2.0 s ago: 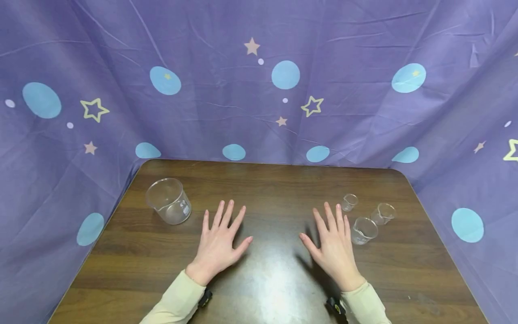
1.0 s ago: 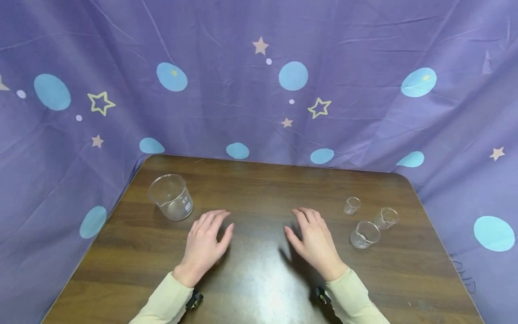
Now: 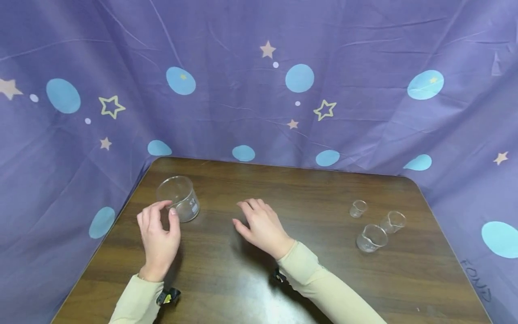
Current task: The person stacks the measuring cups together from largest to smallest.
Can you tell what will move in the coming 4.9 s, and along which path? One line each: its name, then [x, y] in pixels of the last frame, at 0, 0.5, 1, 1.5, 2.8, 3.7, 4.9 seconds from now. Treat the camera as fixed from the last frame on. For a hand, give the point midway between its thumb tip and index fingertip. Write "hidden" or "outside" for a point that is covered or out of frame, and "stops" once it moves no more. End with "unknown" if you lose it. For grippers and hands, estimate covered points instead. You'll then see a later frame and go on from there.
large glass beaker: [179, 198] [179, 198] [179, 198] [179, 198] [191, 202] [216, 203] [256, 215]
left hand: [166, 207] [141, 198] [149, 194] [155, 192] [168, 193] [193, 195] [235, 207]
right hand: [230, 211] [206, 201] [188, 197] [182, 195] [192, 197] [218, 198] [259, 210]

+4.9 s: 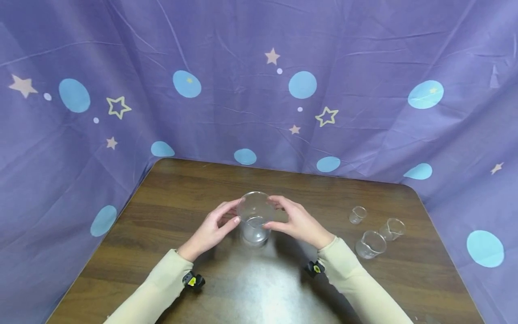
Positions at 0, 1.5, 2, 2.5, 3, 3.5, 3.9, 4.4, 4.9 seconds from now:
large glass beaker: [256, 218] [280, 233] [282, 238] [282, 243] stops
left hand: [235, 210] [270, 226] [275, 233] [275, 240] stops
right hand: [259, 213] [286, 229] [287, 234] [287, 241] [288, 244] [296, 244] [318, 243] [350, 235] [363, 238]

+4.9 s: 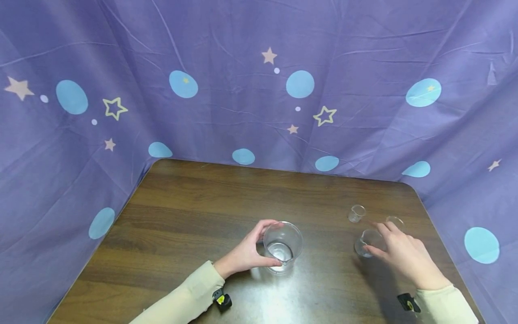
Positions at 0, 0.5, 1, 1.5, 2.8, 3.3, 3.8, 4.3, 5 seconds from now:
medium glass beaker: [369, 243] [369, 242] [368, 243] [366, 250] [348, 246] [342, 250] [334, 247] [321, 237] [292, 236]
right hand: [362, 237] [364, 239] [363, 237] [360, 240] [340, 242] [337, 248] [329, 244] [317, 233] [288, 231]

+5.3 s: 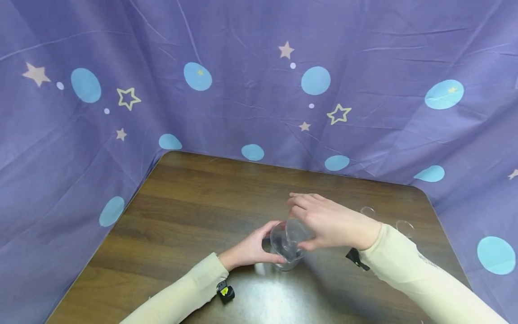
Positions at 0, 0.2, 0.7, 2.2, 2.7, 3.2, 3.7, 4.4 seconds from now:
medium glass beaker: [296, 237] [294, 238] [291, 243] [287, 247] stops
right hand: [291, 233] [288, 235] [281, 242] [277, 248] [280, 245] [286, 236] [309, 232] [340, 232]

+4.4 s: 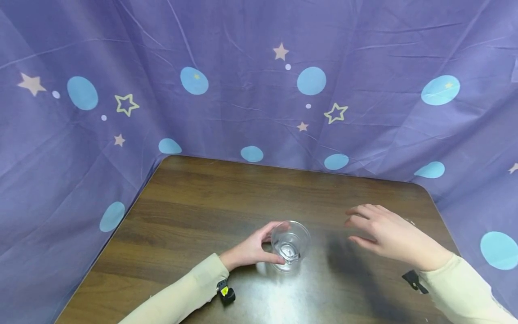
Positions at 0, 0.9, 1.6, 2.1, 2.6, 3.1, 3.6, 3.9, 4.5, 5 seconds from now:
smaller glass beaker: [402, 229] [402, 229] [402, 229] [402, 228] [401, 229] [403, 229] [403, 233] [404, 234] [400, 235] [391, 237]
right hand: [340, 232] [388, 230] [400, 230] [398, 228] [398, 227] [400, 230] [401, 231] [403, 232] [400, 234] [389, 234]

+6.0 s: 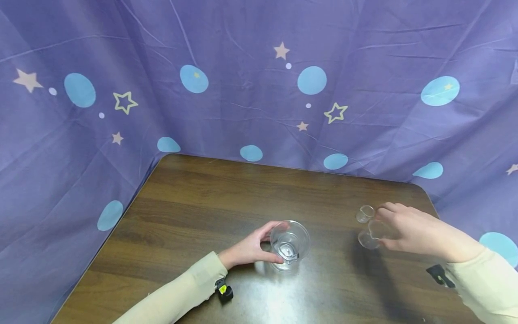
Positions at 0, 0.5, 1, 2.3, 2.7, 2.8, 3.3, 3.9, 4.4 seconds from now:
smaller glass beaker: [373, 234] [364, 234] [349, 232] [312, 230] [300, 232] [298, 233] [292, 239] [290, 243] [288, 244]
right hand: [370, 232] [359, 230] [346, 229] [310, 227] [299, 229] [296, 230] [289, 237] [287, 241] [285, 241]

